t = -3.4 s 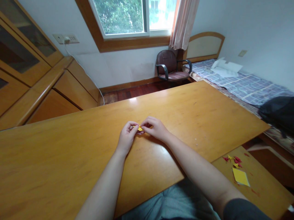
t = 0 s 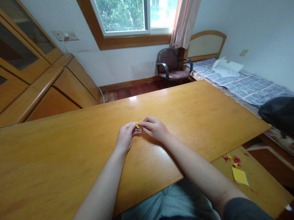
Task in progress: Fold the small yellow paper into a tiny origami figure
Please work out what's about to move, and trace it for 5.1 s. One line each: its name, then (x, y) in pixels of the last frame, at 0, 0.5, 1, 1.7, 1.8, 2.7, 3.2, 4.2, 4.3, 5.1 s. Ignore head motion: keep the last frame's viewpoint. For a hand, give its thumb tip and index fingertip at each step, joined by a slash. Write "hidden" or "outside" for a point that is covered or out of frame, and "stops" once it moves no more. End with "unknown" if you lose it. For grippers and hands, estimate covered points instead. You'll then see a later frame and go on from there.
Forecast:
right hand: (142, 127)/(138, 126) (143, 126)/(138, 125) (142, 127)/(139, 127) (142, 124)/(143, 125) (141, 124)/(143, 125) (141, 126)/(143, 127) (142, 127)/(145, 126) (141, 128)/(144, 129) stops

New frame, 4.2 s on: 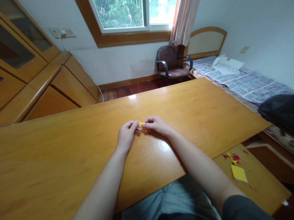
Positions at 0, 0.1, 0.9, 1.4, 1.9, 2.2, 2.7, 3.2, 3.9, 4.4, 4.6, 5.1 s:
left hand: (138, 122)/(139, 127) (138, 121)/(139, 127) (140, 123)/(140, 126) (138, 122)/(139, 127) (140, 123)/(140, 126) (139, 122)/(139, 125) (142, 125)/(141, 127) (141, 123)/(140, 126) (142, 124)/(140, 127) stops
right hand: (141, 127)/(144, 128) (141, 126)/(144, 128) (141, 127)/(144, 128) (141, 128)/(144, 127) (141, 128)/(144, 126) (141, 126)/(143, 125) (143, 125)/(142, 123) (143, 124)/(142, 118) (143, 124)/(142, 117) (143, 122)/(143, 115) (142, 121)/(144, 121) (143, 121)/(145, 122)

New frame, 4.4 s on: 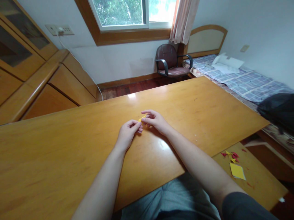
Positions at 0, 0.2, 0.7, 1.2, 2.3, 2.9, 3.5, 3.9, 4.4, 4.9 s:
right hand: (142, 120)/(142, 114) (142, 120)/(143, 119) (142, 120)/(144, 120) (143, 121)/(144, 120) (143, 122)/(145, 121) (141, 122)/(143, 122) (141, 121)/(143, 123) stops

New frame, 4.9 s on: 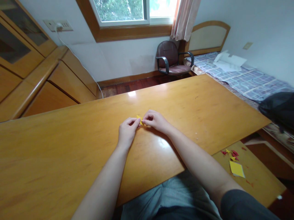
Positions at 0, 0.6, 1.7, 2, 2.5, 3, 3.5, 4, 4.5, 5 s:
left hand: (140, 120)/(141, 122) (136, 117)/(136, 119) (140, 120)/(138, 122) (140, 121)/(139, 122) (133, 116)/(133, 117) (138, 120)/(137, 122) (142, 123)/(141, 127) (142, 122)/(141, 126) stops

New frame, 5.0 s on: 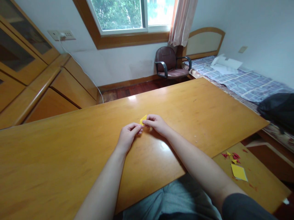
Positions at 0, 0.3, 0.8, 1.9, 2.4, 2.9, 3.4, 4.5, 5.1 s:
right hand: (143, 122)/(147, 125) (143, 122)/(147, 125) (142, 122)/(146, 125) (143, 123)/(147, 125) (144, 118)/(147, 125) (145, 117)/(147, 121) (146, 115)/(147, 120) (143, 119)/(145, 124) (142, 122)/(144, 121)

